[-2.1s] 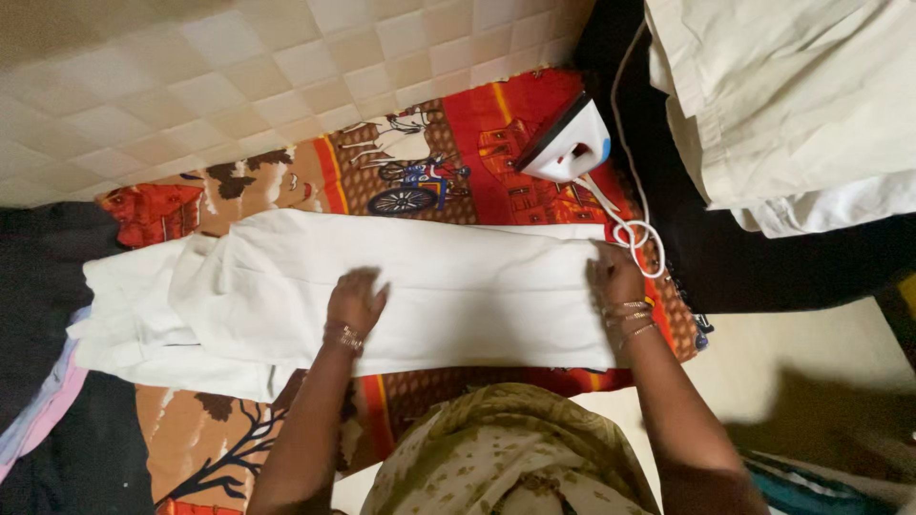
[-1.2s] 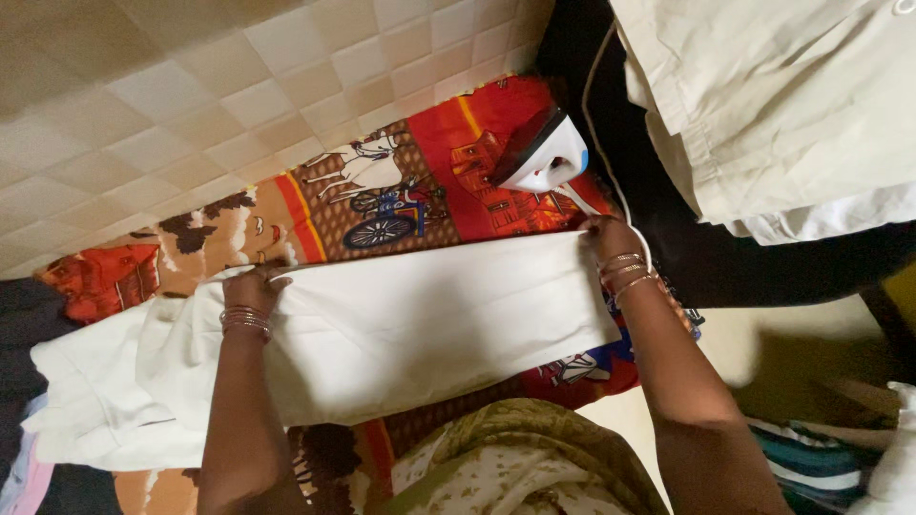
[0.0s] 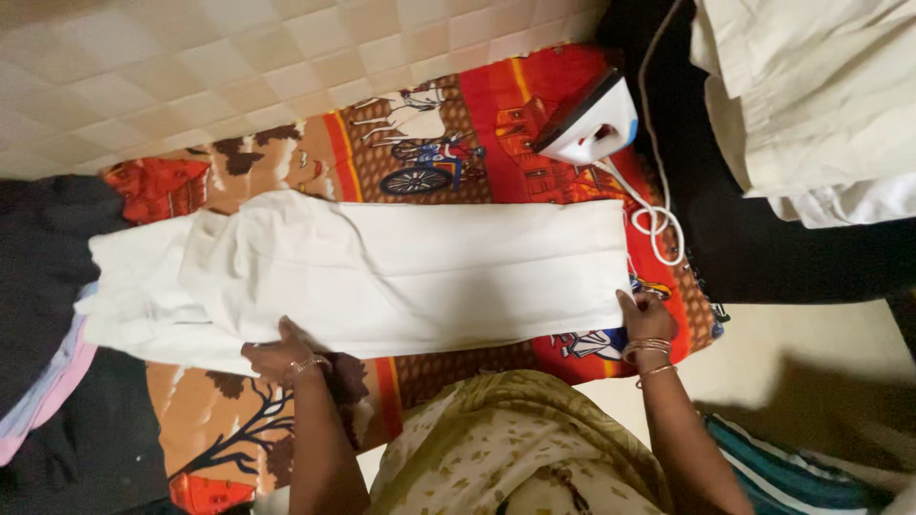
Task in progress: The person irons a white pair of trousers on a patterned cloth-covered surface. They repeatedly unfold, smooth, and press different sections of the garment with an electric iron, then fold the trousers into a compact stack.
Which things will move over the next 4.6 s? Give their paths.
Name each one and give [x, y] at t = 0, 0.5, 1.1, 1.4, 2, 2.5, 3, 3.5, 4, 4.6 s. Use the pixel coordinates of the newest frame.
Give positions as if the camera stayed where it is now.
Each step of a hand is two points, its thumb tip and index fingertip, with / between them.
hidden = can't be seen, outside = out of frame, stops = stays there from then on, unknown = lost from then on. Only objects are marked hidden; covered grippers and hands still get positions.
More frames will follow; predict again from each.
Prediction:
white and blue electric iron: [593, 124] [593, 124] [593, 124] [593, 124] [582, 115] [541, 288] [573, 242] [588, 259] [597, 301] [576, 320]
left hand: [283, 318]/[252, 348] [242, 351]/[238, 351] [456, 259]/[441, 224] [350, 245]/[313, 230] [429, 280]/[402, 251] [449, 314]/[424, 277] [421, 314]/[391, 284] [416, 316]/[387, 287] [415, 318]/[387, 290] [474, 357]/[474, 337]
right hand: [619, 296]/[632, 304] [624, 306]/[635, 310] [503, 254]/[510, 220] [588, 213]/[619, 192] [592, 124]/[611, 110] [531, 295]/[540, 267] [603, 246]/[590, 208] [594, 261]/[595, 221] [611, 307]/[608, 269] [593, 328]/[574, 296]

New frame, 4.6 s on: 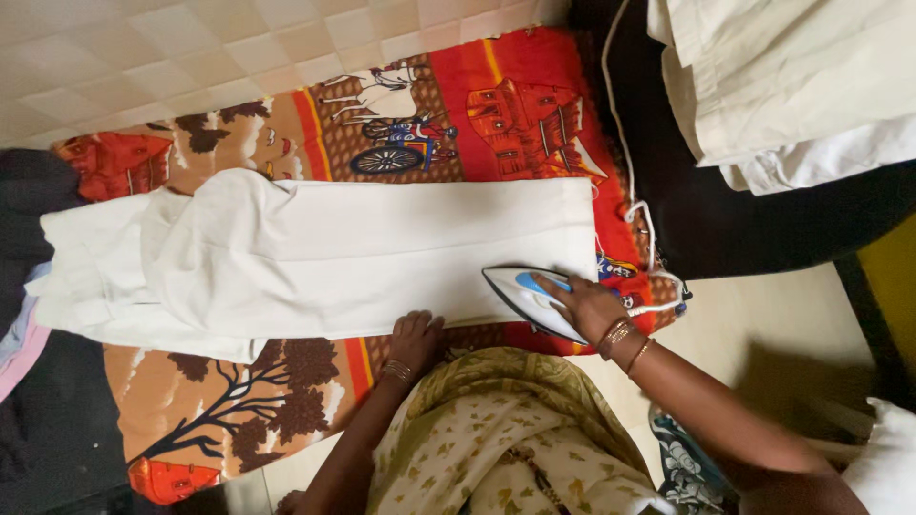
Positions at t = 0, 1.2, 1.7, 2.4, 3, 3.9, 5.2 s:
white and blue electric iron: [538, 298] [434, 278] [596, 235] [579, 250] [547, 255] [507, 257] [459, 286]
left hand: [441, 339]/[441, 319] [326, 301]/[286, 280] [379, 307]/[352, 266] [377, 303]/[353, 263] [375, 304]/[352, 265] [404, 313]/[363, 281] [382, 312]/[339, 300]
right hand: [554, 305]/[535, 273] [455, 284]/[432, 250] [608, 232]/[625, 195] [601, 248]/[609, 209] [572, 262]/[570, 221] [531, 263]/[515, 224] [486, 282]/[447, 271]

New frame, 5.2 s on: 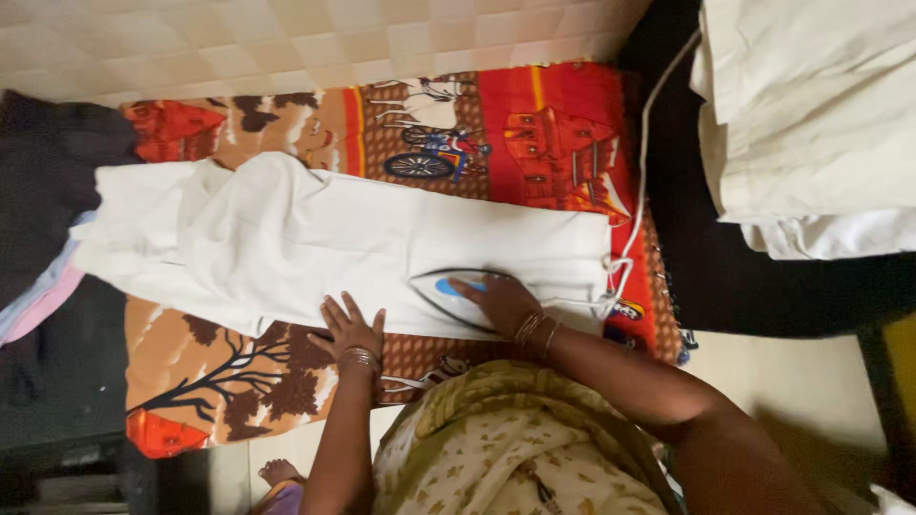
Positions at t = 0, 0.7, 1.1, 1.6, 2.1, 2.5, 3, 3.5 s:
white and blue electric iron: [462, 298] [557, 316] [603, 267] [596, 239] [597, 112] [598, 113] [613, 114] [612, 109]
left hand: [383, 310]/[344, 292] [397, 307]/[359, 280] [414, 323]/[380, 280] unknown
right hand: [489, 298]/[453, 281] [579, 326]/[555, 296] [617, 282]/[614, 243] [610, 250]/[609, 208] [600, 139]/[620, 106] [588, 144]/[609, 110] [601, 133]/[625, 110] [593, 177]/[621, 150]

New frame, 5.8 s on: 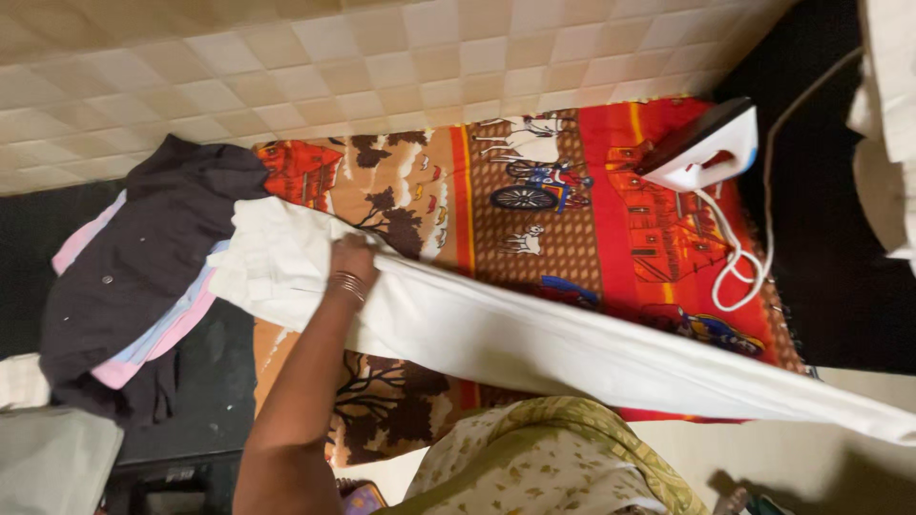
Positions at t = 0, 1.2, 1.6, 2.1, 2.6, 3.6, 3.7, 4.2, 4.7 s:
white trousers: [494, 329] [477, 206] [445, 272] [434, 275] [437, 275] [427, 277] stops
left hand: [373, 266]/[376, 248] [299, 262]/[297, 257] [332, 321]/[326, 299] [345, 315]/[330, 315] [485, 338]/[488, 330] [511, 337]/[503, 323] [533, 317]/[525, 294] [544, 311]/[525, 264] [547, 312]/[526, 267]

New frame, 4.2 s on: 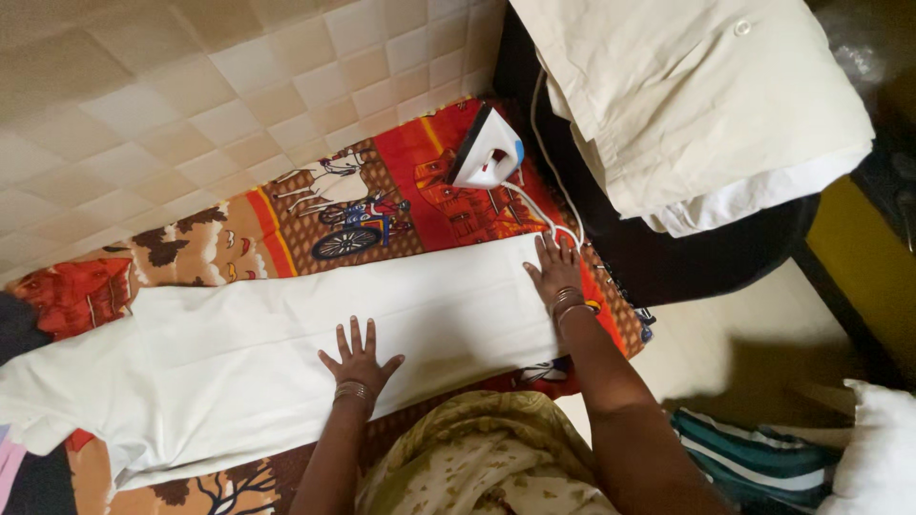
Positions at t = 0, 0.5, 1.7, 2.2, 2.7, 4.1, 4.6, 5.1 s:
white and blue electric iron: [487, 152] [487, 152] [501, 295] [515, 305] [526, 333] [340, 355] [300, 399] [263, 381]
right hand: [528, 262]/[540, 233] [543, 212]/[547, 196] [505, 297]/[517, 257] [535, 311]/[517, 275] [547, 336]/[529, 296] [375, 348]/[342, 317] [339, 387]/[299, 367] [299, 366]/[257, 348]

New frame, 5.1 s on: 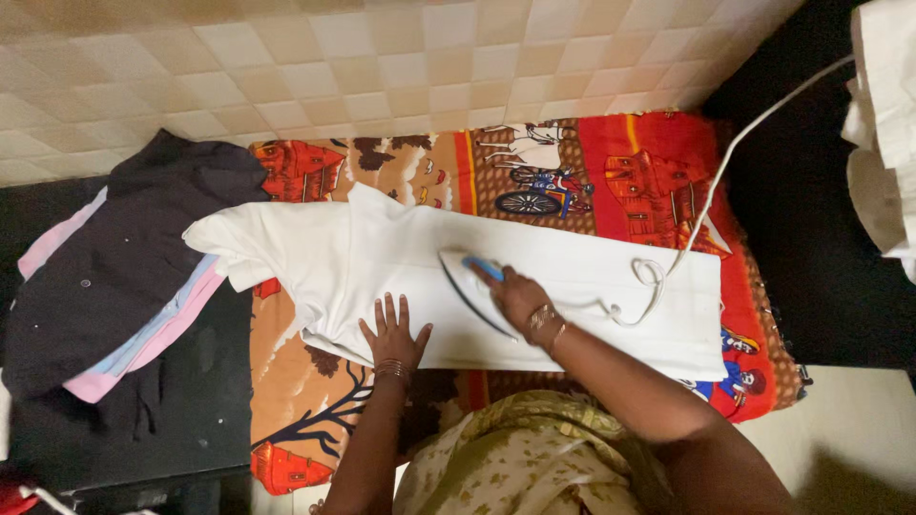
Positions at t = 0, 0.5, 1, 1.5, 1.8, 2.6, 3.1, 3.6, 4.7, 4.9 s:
white and blue electric iron: [481, 289] [444, 271] [649, 296] [593, 322] [662, 310] [662, 301] [599, 338] [678, 281] [690, 173] [688, 171]
left hand: [429, 326]/[401, 296] [424, 326]/[399, 297] [421, 326]/[396, 296] [422, 319]/[398, 291] [424, 320]/[399, 291] [536, 357]/[520, 318] [505, 349]/[479, 320] stops
right hand: [498, 291]/[472, 260] [463, 269]/[429, 241] [660, 307]/[664, 260] [612, 334]/[606, 290] [681, 322]/[680, 279] [676, 310]/[671, 265] [621, 340]/[594, 314] [691, 291]/[683, 249] [682, 189]/[704, 163] [679, 196]/[701, 170]

